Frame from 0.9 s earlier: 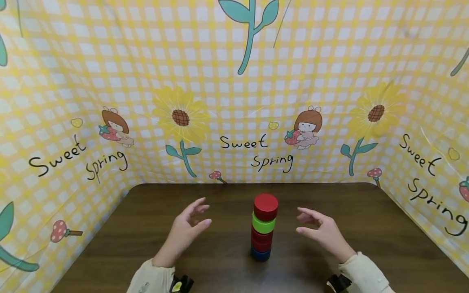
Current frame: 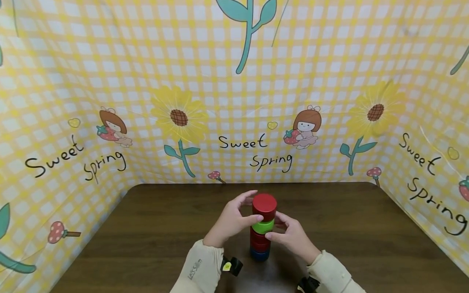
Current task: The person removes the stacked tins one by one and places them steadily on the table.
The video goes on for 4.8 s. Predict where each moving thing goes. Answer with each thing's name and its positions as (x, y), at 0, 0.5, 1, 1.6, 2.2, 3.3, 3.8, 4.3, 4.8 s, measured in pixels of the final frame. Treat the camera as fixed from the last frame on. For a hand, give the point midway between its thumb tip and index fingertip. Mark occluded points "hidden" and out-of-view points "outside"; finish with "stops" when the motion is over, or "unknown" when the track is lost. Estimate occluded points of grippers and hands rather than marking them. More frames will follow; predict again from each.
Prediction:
red round tin: (265, 207) (265, 207) (264, 207) (252, 205) (227, 209) (213, 241) (213, 244) stops
left hand: (253, 201) (258, 203) (257, 203) (246, 200) (222, 205) (208, 240) (208, 245) stops

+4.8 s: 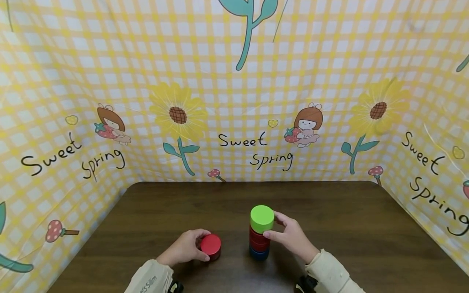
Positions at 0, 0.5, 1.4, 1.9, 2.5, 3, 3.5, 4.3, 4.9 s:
left hand: (204, 246) (210, 221) (242, 207) (247, 208) (253, 211) (253, 212) stops

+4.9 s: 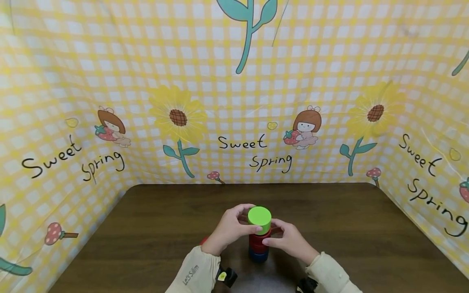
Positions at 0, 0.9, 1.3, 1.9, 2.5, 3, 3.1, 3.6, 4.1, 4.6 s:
green round tin: (259, 220) (249, 219) (246, 220) (230, 218) (218, 221) (194, 224) (188, 224) (167, 225) (162, 231) (166, 241)
left hand: (251, 215) (242, 215) (239, 216) (223, 214) (210, 218) (187, 221) (181, 221) (160, 221) (155, 228) (159, 239)

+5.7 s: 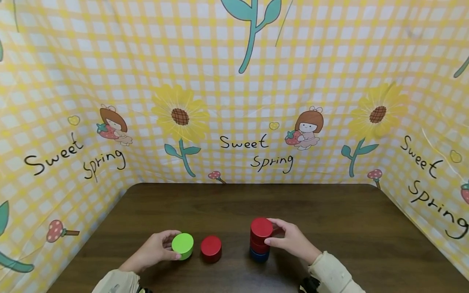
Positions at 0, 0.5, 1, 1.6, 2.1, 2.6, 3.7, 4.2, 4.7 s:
left hand: (175, 244) (178, 245) (178, 247) (177, 247) (172, 242) (176, 230) (216, 215) (247, 226) (253, 226)
right hand: (256, 228) (256, 228) (257, 227) (257, 227) (257, 228) (258, 233) (253, 239) stops

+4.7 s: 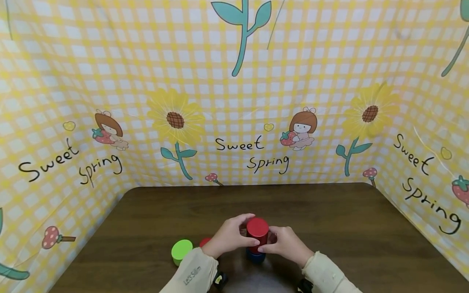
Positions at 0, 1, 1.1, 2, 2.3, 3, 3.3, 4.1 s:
red round tin: (257, 230) (195, 227) (192, 228) (155, 230) (143, 236) (150, 249) (154, 250) (156, 252)
left hand: (250, 227) (189, 225) (187, 226) (151, 228) (139, 234) (143, 245) (148, 248) (147, 241)

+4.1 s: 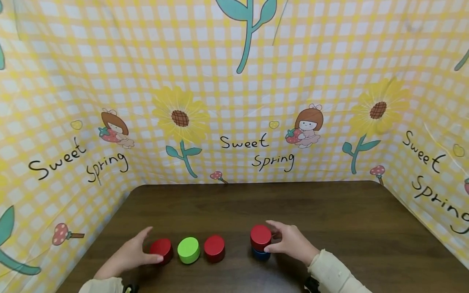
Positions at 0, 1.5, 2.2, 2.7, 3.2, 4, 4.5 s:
left hand: (153, 239) (225, 227) (240, 225) (251, 231) (256, 232) (251, 233) (248, 233)
right hand: (255, 234) (258, 246) (257, 246) (256, 246) (256, 247) (255, 245) (254, 243)

